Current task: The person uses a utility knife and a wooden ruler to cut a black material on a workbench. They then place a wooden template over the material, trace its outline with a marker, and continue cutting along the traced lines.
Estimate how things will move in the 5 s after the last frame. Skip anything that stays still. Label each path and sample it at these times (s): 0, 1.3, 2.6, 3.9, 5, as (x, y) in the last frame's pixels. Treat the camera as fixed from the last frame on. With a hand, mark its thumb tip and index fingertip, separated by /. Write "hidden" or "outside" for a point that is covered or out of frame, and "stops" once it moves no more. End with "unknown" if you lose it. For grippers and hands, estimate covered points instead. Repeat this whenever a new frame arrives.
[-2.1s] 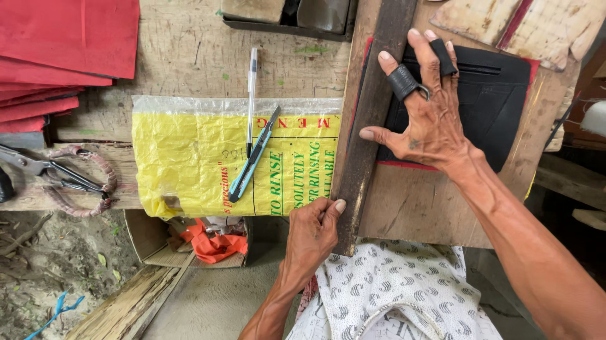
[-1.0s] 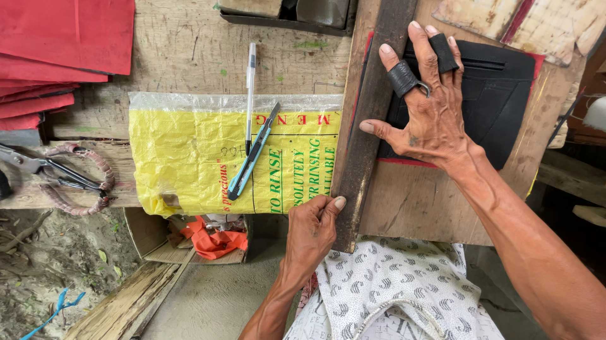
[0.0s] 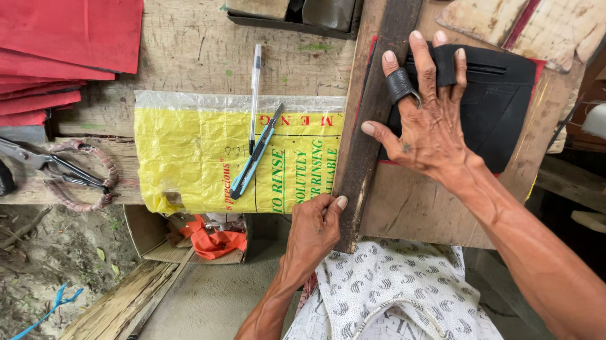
blue utility knife: (256, 154) (256, 154) (311, 113) (289, 68) (297, 69)
long dark ruler: (374, 120) (371, 122) (366, 109) (367, 107) (370, 103)
left hand: (344, 198)/(336, 213) (342, 199)/(336, 212) (313, 117)/(316, 110) (300, 68)/(293, 51) (302, 51)/(312, 63)
right hand: (364, 130)/(388, 59) (363, 153)/(382, 66) (357, 147)/(381, 56) stops

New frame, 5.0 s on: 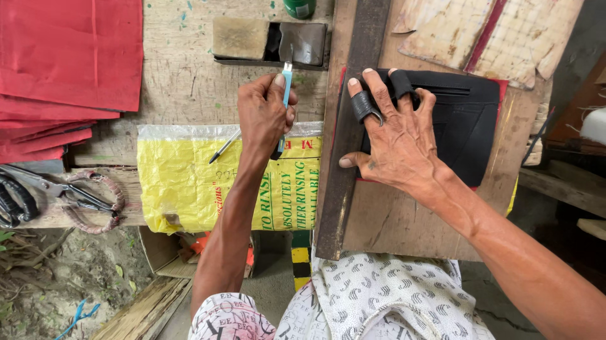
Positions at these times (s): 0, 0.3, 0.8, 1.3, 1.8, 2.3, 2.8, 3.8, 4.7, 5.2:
blue utility knife: (285, 99) (281, 89) (296, 94) (336, 104) (340, 103) (341, 104) (341, 110) (322, 204) (340, 102) (341, 101)
left hand: (288, 83)/(298, 92) (280, 76)/(286, 83) (297, 89)/(303, 83) (337, 108)/(340, 97) (339, 102)/(342, 99) (341, 105)/(342, 108) (339, 118)/(341, 119) (318, 209)/(323, 201) (338, 103)/(340, 105) (339, 106)/(343, 104)
right hand: (340, 167)/(355, 86) (339, 165)/(355, 84) (342, 165)/(356, 85) (354, 160)/(355, 85) (347, 163)/(356, 86) (347, 164)/(355, 85) (352, 166)/(355, 86) (342, 166)/(357, 86) (346, 162)/(355, 85) (355, 160)/(353, 82)

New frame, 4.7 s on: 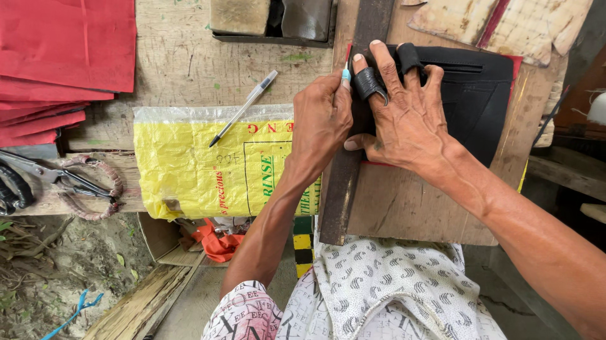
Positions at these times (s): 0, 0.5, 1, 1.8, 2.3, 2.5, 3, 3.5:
blue utility knife: (346, 79) (346, 78) (345, 78) (340, 125) (329, 183) (327, 189) (320, 231) (274, 229)
long dark ruler: (358, 114) (360, 114) (359, 113) (355, 114) (351, 116) (350, 119) (347, 124) (325, 132)
black material with red backing: (449, 107) (449, 107) (449, 107) (449, 107) (449, 107) (449, 107) (431, 108) (424, 118)
left hand: (344, 79)/(346, 82) (345, 82)/(349, 81) (341, 90)/(345, 89) (337, 136)/(337, 139) (326, 194)/(330, 182) (326, 191)/(329, 185) (341, 240)/(310, 219) (293, 233)/(293, 227)
right hand: (351, 143)/(362, 60) (360, 141)/(360, 58) (363, 142)/(357, 60) (357, 142)/(362, 60) (346, 146)/(361, 60) (345, 144)/(362, 60) (406, 118)/(432, 43) (439, 100)/(483, 64)

